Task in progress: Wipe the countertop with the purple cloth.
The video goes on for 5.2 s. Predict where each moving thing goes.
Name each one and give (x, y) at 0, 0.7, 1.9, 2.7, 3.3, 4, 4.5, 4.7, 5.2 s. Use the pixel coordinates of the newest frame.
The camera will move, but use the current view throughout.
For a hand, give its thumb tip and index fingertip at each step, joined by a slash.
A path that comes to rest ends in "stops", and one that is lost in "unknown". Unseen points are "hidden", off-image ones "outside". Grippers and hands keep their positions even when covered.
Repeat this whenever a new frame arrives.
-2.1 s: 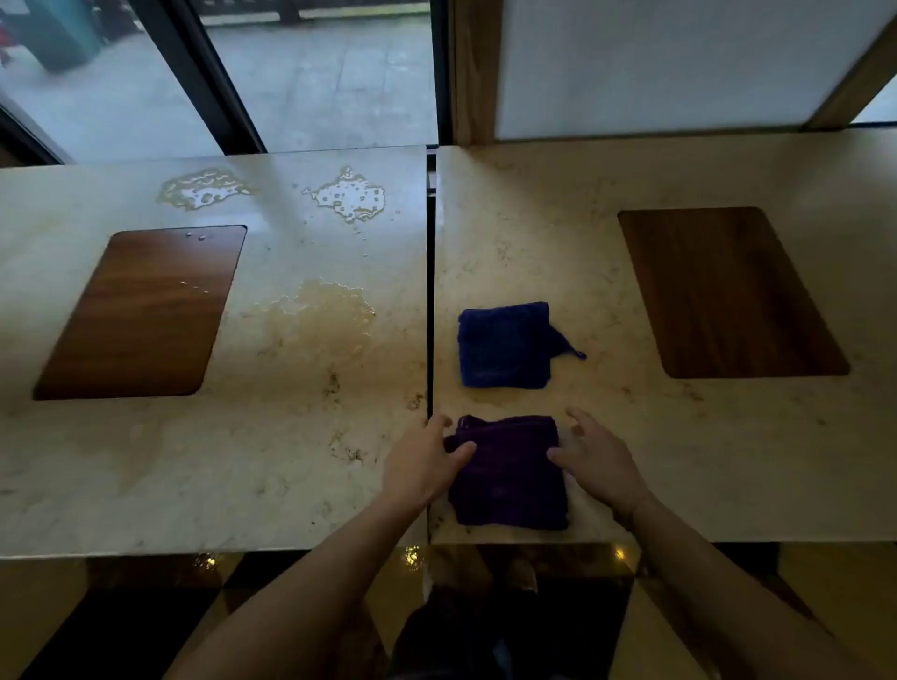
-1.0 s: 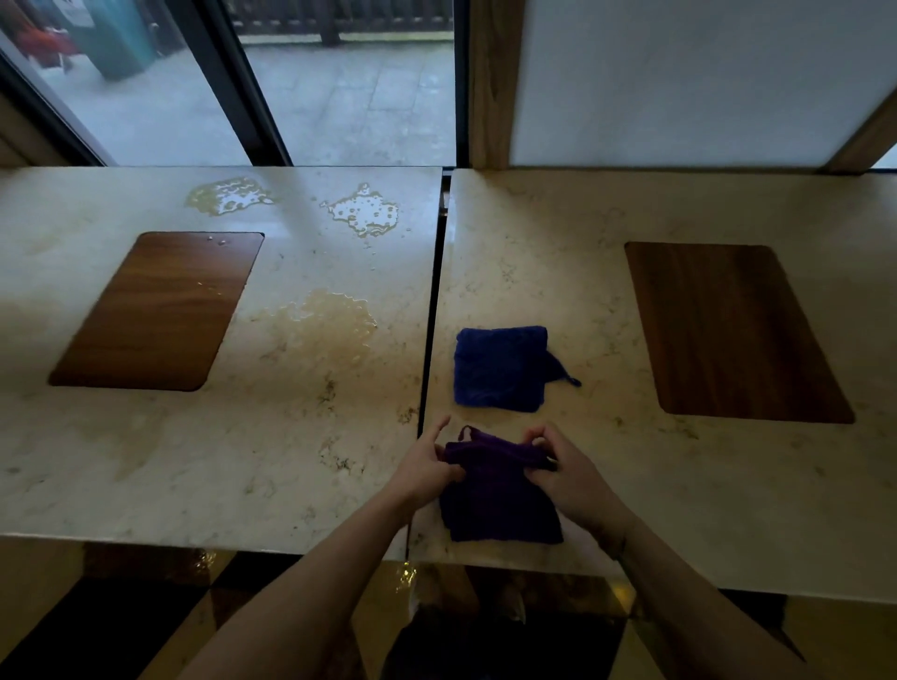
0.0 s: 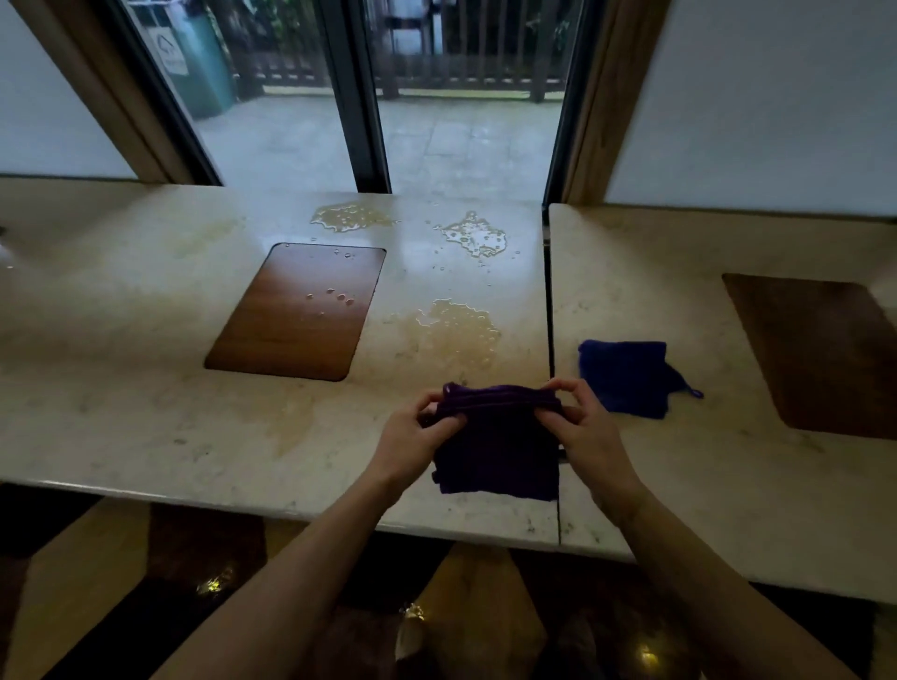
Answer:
purple cloth: (496, 442) (505, 497) (497, 461) (507, 328) (516, 215) (487, 225) (479, 367) (480, 452) (435, 432)
left hand: (455, 417)/(461, 401) (473, 462)/(473, 454) (350, 323)/(339, 304) (352, 327)/(341, 312) (351, 330)/(337, 316) (352, 329)/(341, 314) stops
right hand: (538, 406)/(537, 391) (552, 460)/(550, 444) (459, 459)/(493, 428) (479, 328)/(506, 311) (494, 217)/(512, 206) (468, 234)/(475, 219) (458, 369)/(477, 343) (455, 447)/(487, 419) (411, 411)/(449, 392)

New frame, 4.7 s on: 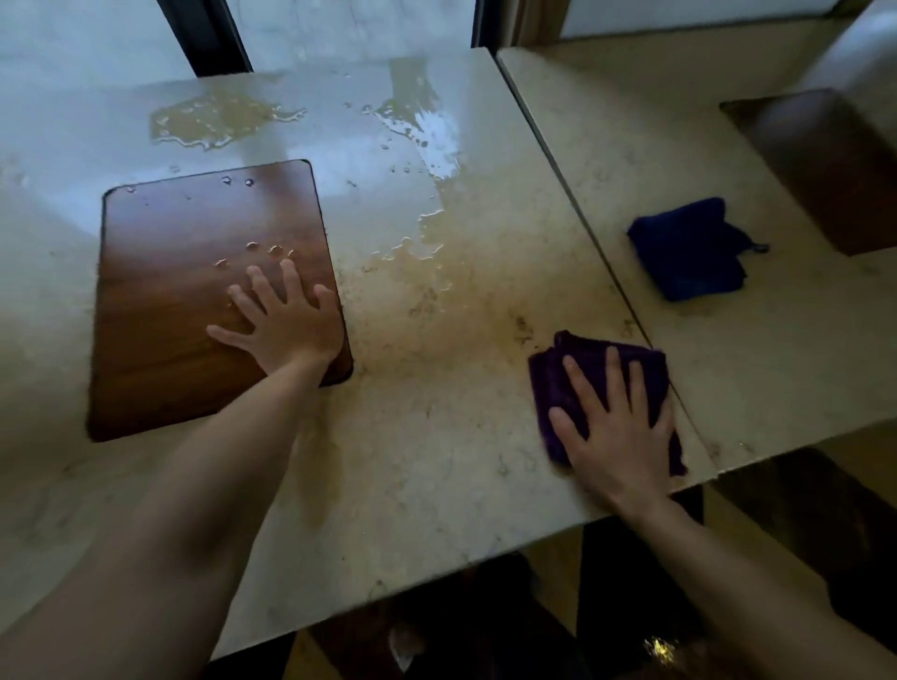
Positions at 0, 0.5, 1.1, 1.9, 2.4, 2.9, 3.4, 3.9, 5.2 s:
purple cloth: (605, 404) (535, 403) (470, 159) (404, 112) (472, 329) (479, 483) (420, 264) (393, 82) (417, 478)
left hand: (316, 287)/(286, 267) (315, 287)/(286, 264) (322, 300)/(290, 280) (318, 297)/(287, 276) (316, 291)/(291, 267) (257, 257)/(243, 238) (255, 256)/(239, 216) (257, 256)/(238, 218) (166, 339)/(164, 307)
right hand: (560, 409)/(578, 357) (476, 382)/(513, 339) (424, 146)/(448, 123) (378, 136)/(362, 113) (436, 352)/(425, 304) (410, 483)/(445, 431) (368, 257)/(393, 223) (345, 84)/(360, 65) (370, 474)/(392, 418)

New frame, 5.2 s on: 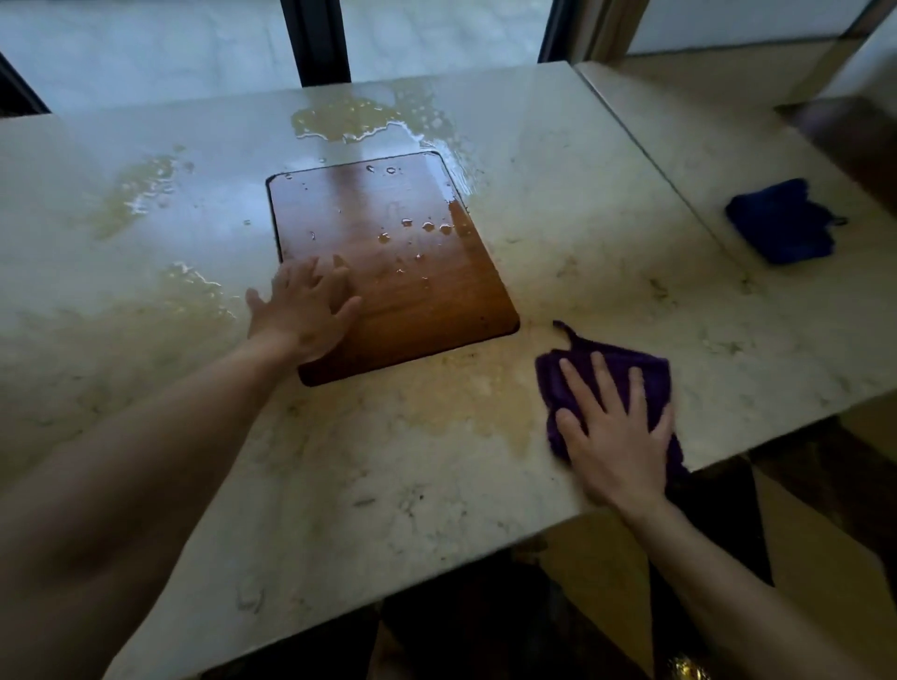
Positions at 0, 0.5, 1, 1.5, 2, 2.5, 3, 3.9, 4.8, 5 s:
purple cloth: (611, 407) (546, 436) (465, 222) (418, 102) (395, 109) (455, 261) (490, 491) (401, 146) (364, 157) (396, 230)
left hand: (359, 298)/(344, 273) (318, 260)/(303, 230) (309, 255)/(292, 221) (311, 264)/(294, 235) (309, 258)/(293, 227) (305, 265)/(284, 237) (248, 296)/(237, 268) (233, 254)/(225, 226) stops
right hand: (566, 406)/(573, 360) (487, 394)/(530, 364) (423, 210)/(444, 185) (379, 95)/(388, 80) (368, 122)/(352, 102) (420, 291)/(407, 256) (429, 473)/(467, 425) (351, 132)/(374, 113) (331, 173)/(316, 149) (360, 258)/(346, 227)

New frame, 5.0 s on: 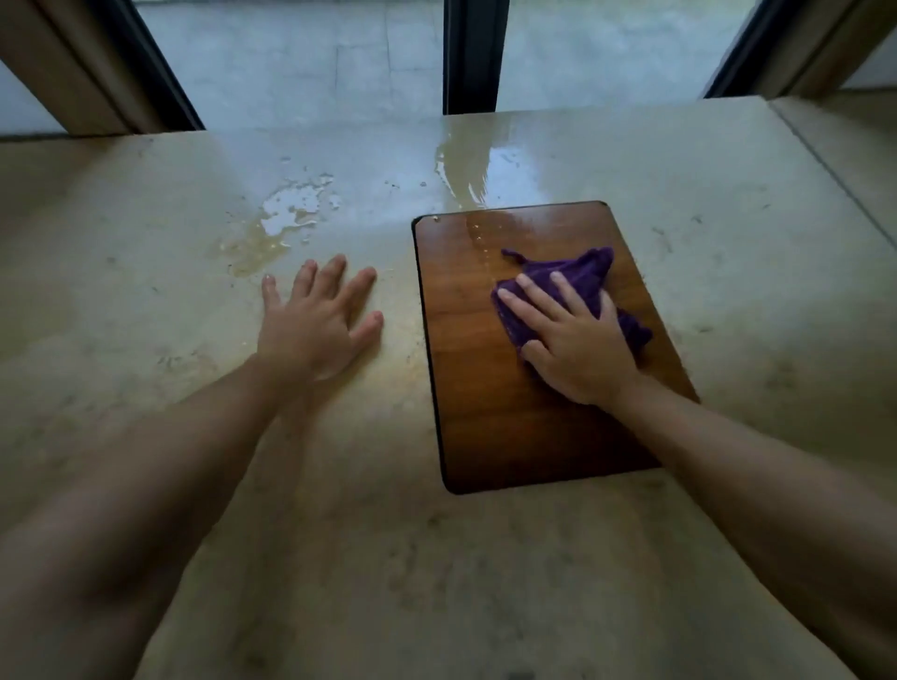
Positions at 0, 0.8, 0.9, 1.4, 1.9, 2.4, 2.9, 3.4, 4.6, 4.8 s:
purple cloth: (569, 308) (566, 563) (556, 472) (503, 154) (435, 119) (491, 310) outside (435, 485) (356, 216) (358, 339)
left hand: (378, 314)/(366, 268) (371, 338)/(362, 296) (370, 337)/(362, 292) (372, 350)/(365, 304) (372, 344)/(365, 299) (369, 340)/(362, 291) (249, 425)/(242, 374) (204, 341)/(180, 300) (197, 323)/(174, 278) (198, 329)/(176, 285)
right hand: (521, 338)/(504, 293) (497, 516)/(554, 466) (489, 420)/(532, 375) (449, 137)/(483, 119) (407, 133)/(395, 118) (456, 329)/(435, 290) outside/(440, 660) (363, 476)/(388, 413) (315, 232)/(304, 199) (311, 375)/(302, 326)

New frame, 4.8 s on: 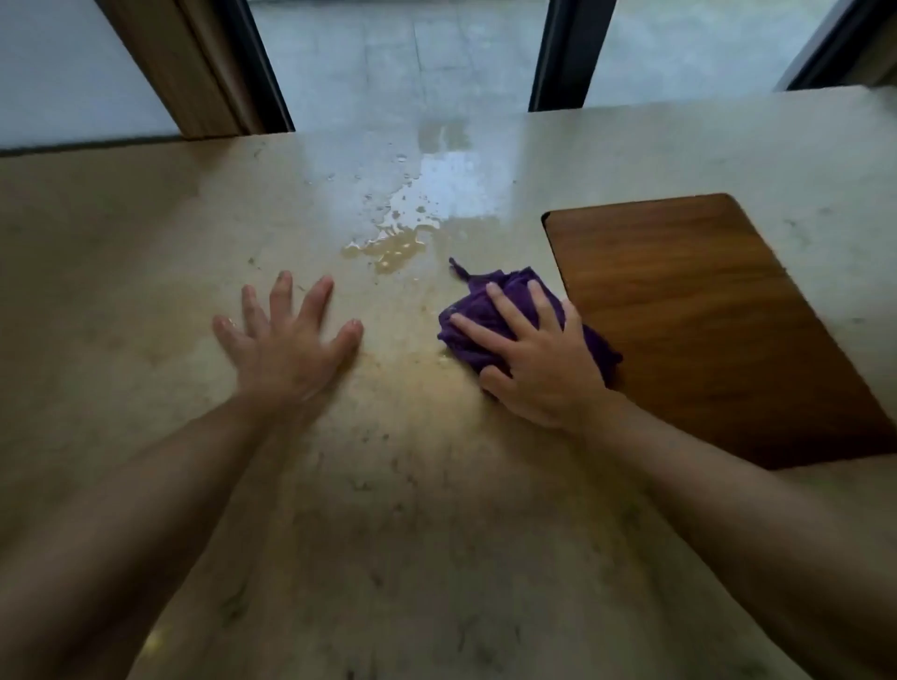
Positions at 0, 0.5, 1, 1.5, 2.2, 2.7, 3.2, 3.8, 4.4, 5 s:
purple cloth: (523, 331) outside (536, 656) (472, 281) (404, 162) (450, 440) outside (419, 415) (401, 141) (357, 332)
left hand: (354, 325)/(321, 282) (304, 428)/(282, 361) (243, 358)/(219, 315) (247, 312)/(226, 274) (248, 311)/(225, 270) (242, 355)/(226, 307) (183, 461)/(175, 403) (167, 324)/(145, 287) (168, 319)/(150, 273) (169, 327)/(160, 292)
right hand: (479, 368)/(459, 320) outside/(603, 673) (451, 593)/(527, 543) (413, 248)/(456, 219) (379, 178)/(361, 162) (429, 506)/(385, 451) outside (358, 383)/(406, 343) (364, 142)/(367, 125) (325, 352)/(300, 323)

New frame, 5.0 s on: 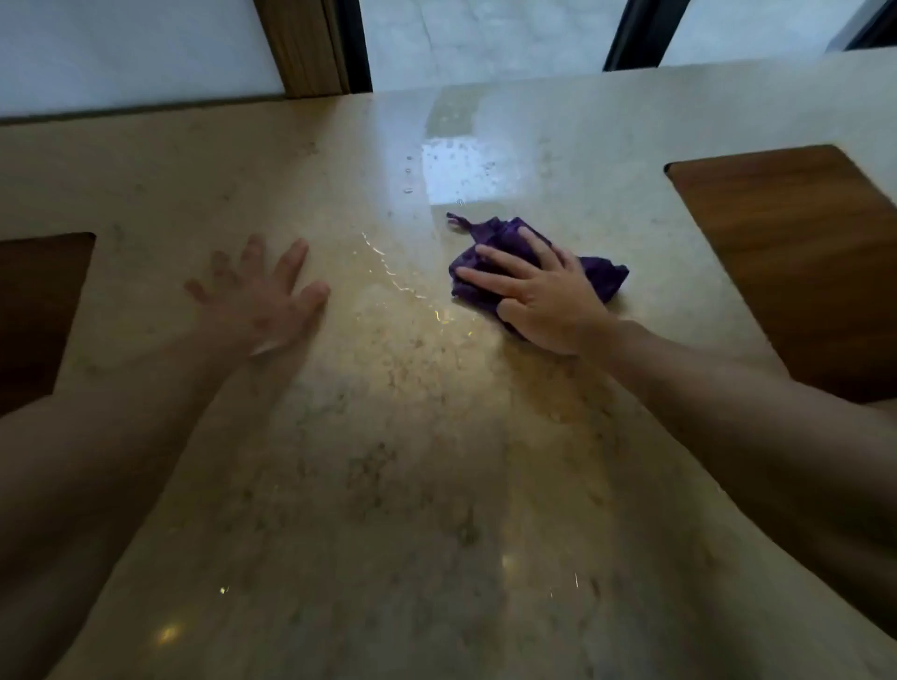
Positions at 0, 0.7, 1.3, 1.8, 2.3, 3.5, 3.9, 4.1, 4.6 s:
purple cloth: (530, 275) outside (574, 492) (508, 162) (442, 116) outside (465, 449) (450, 342) (424, 163)
left hand: (322, 280)/(298, 247) (268, 484)/(244, 414) (238, 338)/(217, 293) (238, 331)/(220, 285) (235, 325)/(215, 272) (158, 468)/(154, 407) (139, 371)/(122, 325) (141, 343)/(129, 302) (133, 335)/(119, 291)
right hand: (502, 295)/(461, 270) outside/(577, 668) (505, 410)/(564, 383) (460, 143)/(483, 132) (408, 129)/(389, 116) outside unknown

